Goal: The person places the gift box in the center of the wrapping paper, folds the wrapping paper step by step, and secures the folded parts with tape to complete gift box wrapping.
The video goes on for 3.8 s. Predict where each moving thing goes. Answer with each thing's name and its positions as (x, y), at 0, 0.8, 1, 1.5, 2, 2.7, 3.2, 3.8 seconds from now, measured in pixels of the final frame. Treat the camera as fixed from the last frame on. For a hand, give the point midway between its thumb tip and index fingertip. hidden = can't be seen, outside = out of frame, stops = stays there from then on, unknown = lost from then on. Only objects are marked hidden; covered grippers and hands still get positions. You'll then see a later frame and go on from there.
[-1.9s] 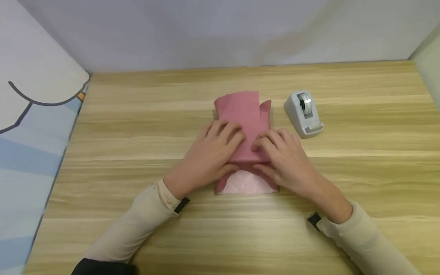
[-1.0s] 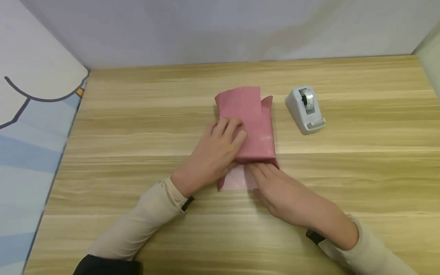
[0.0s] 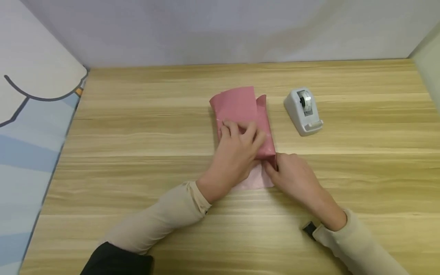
right hand: (266, 166) (270, 163) (270, 172) (269, 166) (269, 188) (271, 176) (268, 178) (278, 156)

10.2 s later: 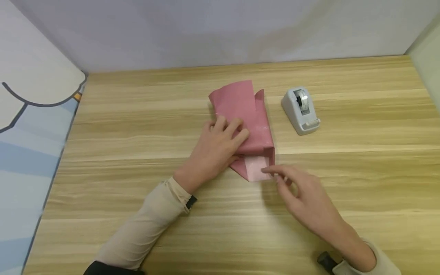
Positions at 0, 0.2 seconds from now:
right hand: (261, 175) (274, 170)

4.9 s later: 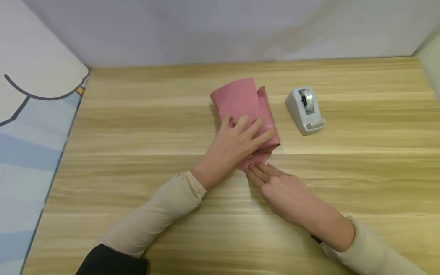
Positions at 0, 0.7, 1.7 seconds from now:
left hand: (254, 134) (251, 130) (250, 143)
right hand: (251, 176) (249, 174) (251, 159)

